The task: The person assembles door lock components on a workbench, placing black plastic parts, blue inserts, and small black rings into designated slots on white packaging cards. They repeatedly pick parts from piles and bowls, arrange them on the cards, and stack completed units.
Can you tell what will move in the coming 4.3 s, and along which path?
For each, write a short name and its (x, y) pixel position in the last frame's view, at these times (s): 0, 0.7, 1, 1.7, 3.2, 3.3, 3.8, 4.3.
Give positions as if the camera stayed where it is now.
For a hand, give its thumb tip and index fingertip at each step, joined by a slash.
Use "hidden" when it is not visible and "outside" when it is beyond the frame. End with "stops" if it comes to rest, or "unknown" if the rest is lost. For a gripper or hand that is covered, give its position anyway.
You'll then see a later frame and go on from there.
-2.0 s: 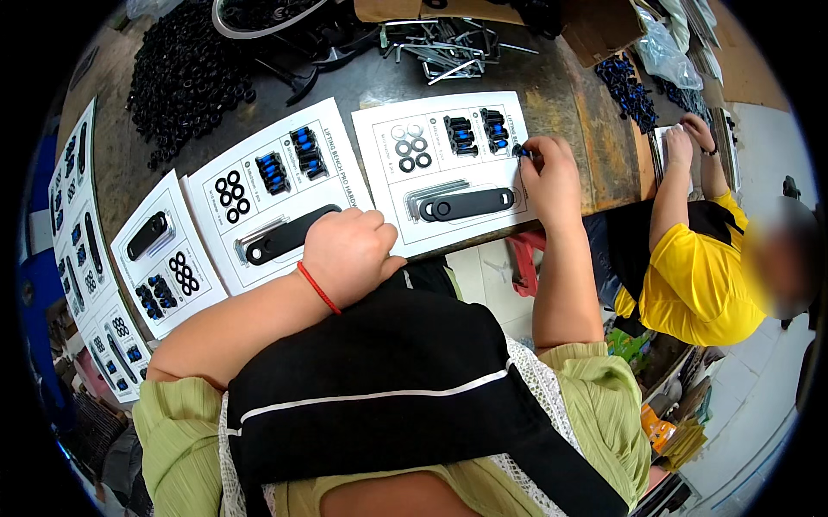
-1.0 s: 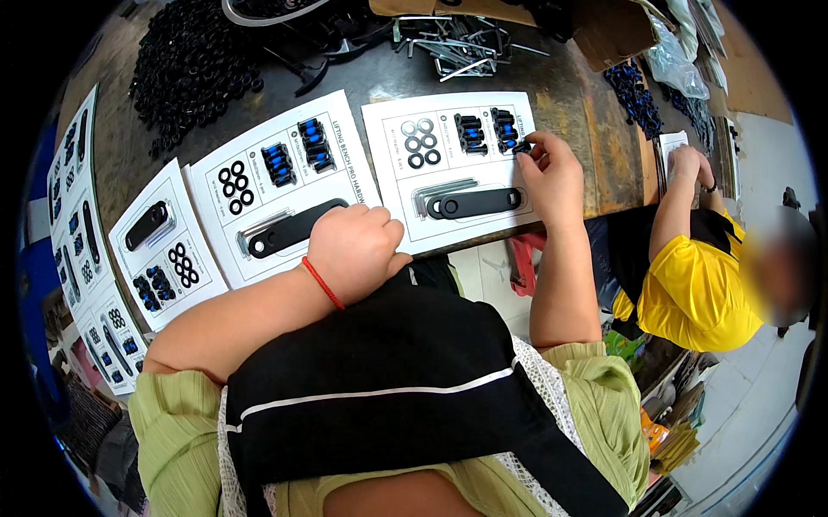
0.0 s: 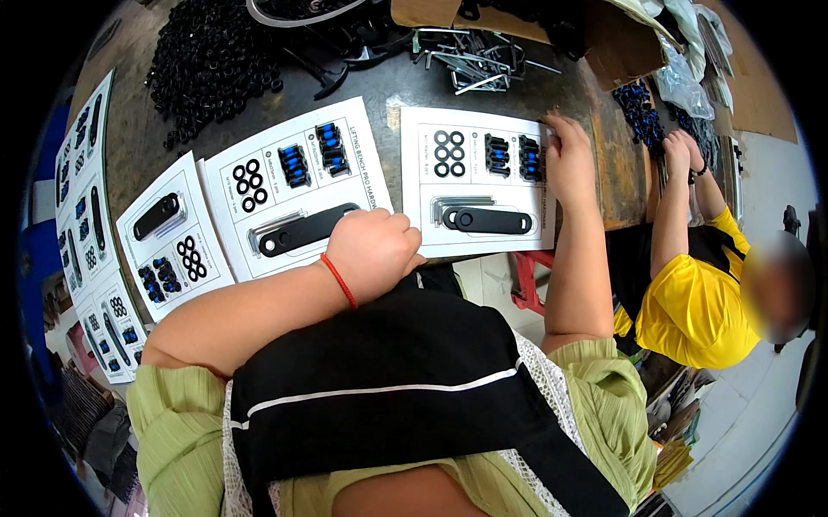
white hardware card: (476, 181) (512, 200) (502, 207) (484, 213) (325, 192) (313, 192) (291, 197) (290, 195)
left hand: (415, 261)/(398, 251) (454, 222)/(434, 213) (452, 316)/(442, 310) (450, 270)/(461, 279) (260, 236)/(267, 215) (251, 239)/(255, 209) (226, 273)/(231, 225) (238, 283)/(241, 231)
right hand: (555, 139)/(547, 119) (590, 237)/(590, 230) (565, 261)/(565, 255) (547, 266)/(546, 266) (442, 150)/(435, 139) (429, 155)/(424, 145) (417, 169)/(416, 157) (416, 171)/(416, 156)

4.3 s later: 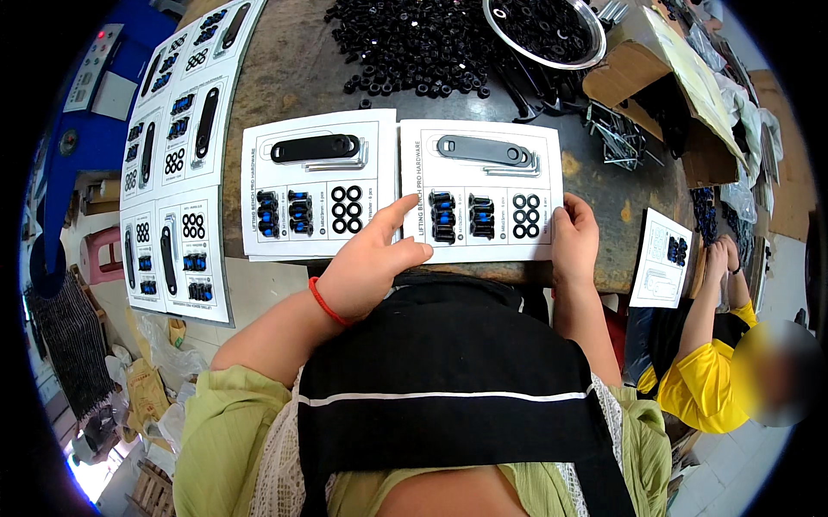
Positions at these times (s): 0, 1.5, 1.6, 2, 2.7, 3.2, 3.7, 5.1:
white hardware card: (480, 190) (501, 186) stops
white hardware card: (661, 260) (657, 262) (655, 262) (650, 253) (625, 241) (641, 238) stops
black washer: hidden hidden hidden hidden hidden hidden (625, 123) (584, 193)
left hand: (421, 247)/(412, 202) (468, 271)/(481, 239) (473, 271)/(485, 240) (513, 271)/(522, 245) (524, 124)/(521, 103) (534, 50)/(534, 47) (621, 125)/(611, 116) (530, 46)/(525, 40)
right hand: (558, 209)/(557, 196) (692, 261)/(695, 257) (691, 263)/(693, 259) (679, 270)/(679, 265) (643, 252)/(647, 242) (648, 258)/(652, 248) (645, 195)/(648, 181) (613, 223)/(617, 214)

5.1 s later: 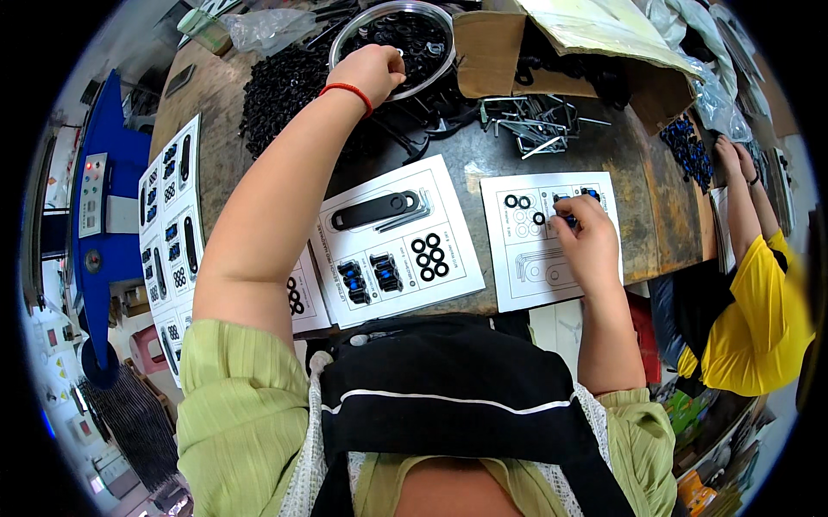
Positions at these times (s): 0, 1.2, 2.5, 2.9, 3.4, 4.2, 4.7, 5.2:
black washer: hidden hidden (513, 237) hidden hidden (533, 234) (520, 229) (520, 230)
left hand: (403, 78)/(399, 73) (392, 74)/(383, 65) (506, 227)/(498, 207) (509, 217)/(505, 204) (511, 210)/(507, 202) (523, 268)/(532, 240) (515, 273)/(521, 238) (475, 249)/(471, 220)
right hand: (557, 221)/(560, 209) (560, 221)/(566, 210) (546, 218)/(547, 212) (532, 213)/(530, 206) (535, 211)/(532, 200) (552, 247)/(556, 234) (537, 239)/(541, 227) (548, 106)/(546, 89)

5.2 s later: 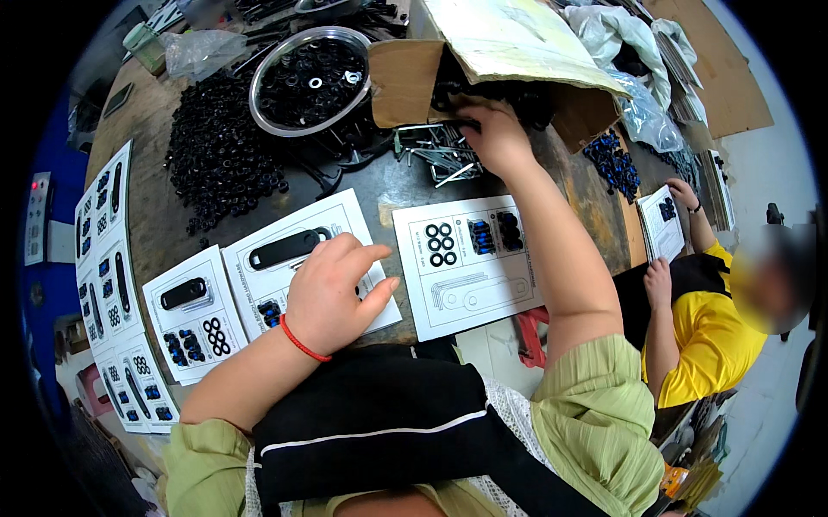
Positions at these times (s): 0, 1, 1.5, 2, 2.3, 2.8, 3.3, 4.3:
flat black metal plate: (463, 123) (374, 225) (347, 239) (386, 265) (365, 257) (368, 278) (441, 330) (479, 293)
flat black metal plate: hidden hidden (490, 133) (399, 263) (399, 267) (372, 280) (446, 329) (485, 292)
left hand: (387, 284)/(382, 256) (373, 222)/(389, 218) (340, 236)/(364, 224) (371, 271)/(385, 242) (367, 280)/(370, 252) (364, 282)/(388, 269) (413, 337)/(420, 326) (378, 308)/(383, 290)
right hand: (466, 131)/(465, 114) (452, 104)/(448, 94) (511, 123)/(511, 122) (432, 223)/(427, 227) (438, 234)/(436, 235) (395, 327)/(383, 317) (472, 332)/(458, 310) (502, 291)/(497, 270)

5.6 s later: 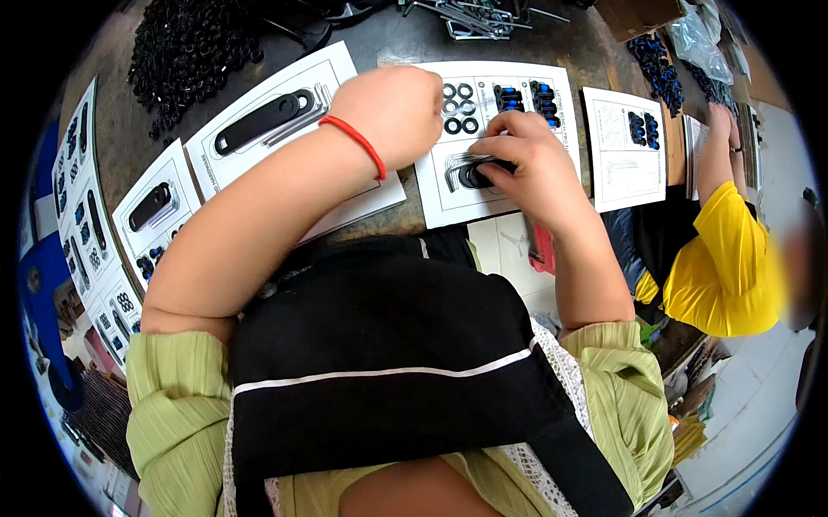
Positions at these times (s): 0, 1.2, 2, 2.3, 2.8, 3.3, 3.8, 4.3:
white hardware card: (497, 140) (489, 136) (499, 143) (504, 150) (504, 164) (491, 129) (220, 176) (170, 228)
flat black metal plate: (492, 174) (492, 203) stops
flat black metal plate: (498, 173) (500, 203) stops
left hand: (427, 114)/(421, 112) (458, 267)/(436, 193) (455, 239)/(446, 210) (443, 231)/(433, 212) (442, 236)/(437, 225) (392, 223)/(392, 210) (183, 285)/(188, 264) (154, 294)/(155, 278)
right hand: (489, 164)/(483, 152) (578, 163)/(588, 139) (578, 156)/(590, 136) (581, 156)/(589, 141) (587, 163)/(588, 146) (605, 128)/(606, 106) (342, 101)/(337, 78) (223, 197)/(225, 164)

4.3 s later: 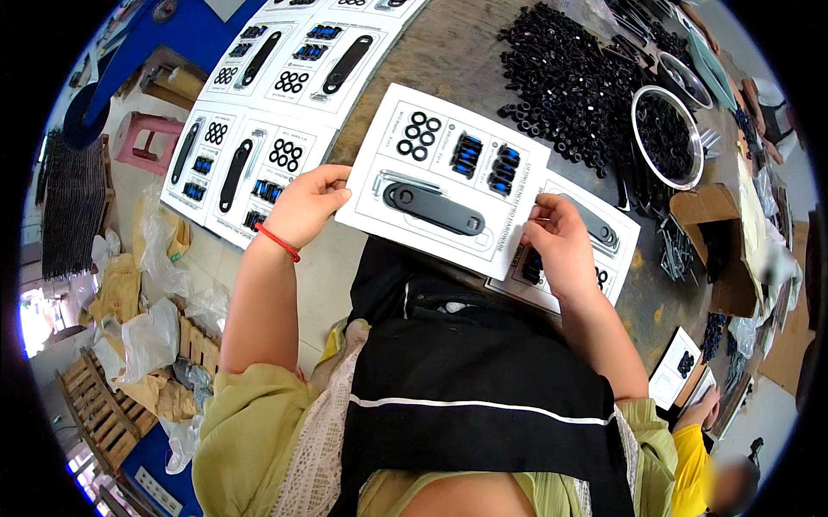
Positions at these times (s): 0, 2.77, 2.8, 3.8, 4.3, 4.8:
white hardware card: (444, 178) (427, 171) stops
white hardware card: (674, 367) (633, 321) (633, 320) (648, 325) stops
left hand: (350, 193)/(356, 181) outside outside (603, 244)/(638, 221) (603, 217)/(633, 203) (633, 295)/(634, 279)
right hand: (525, 225)/(532, 202) (644, 348)/(658, 343) (643, 348)/(657, 342) (693, 237)/(690, 239) (697, 255)/(701, 261) (639, 309)/(637, 298)

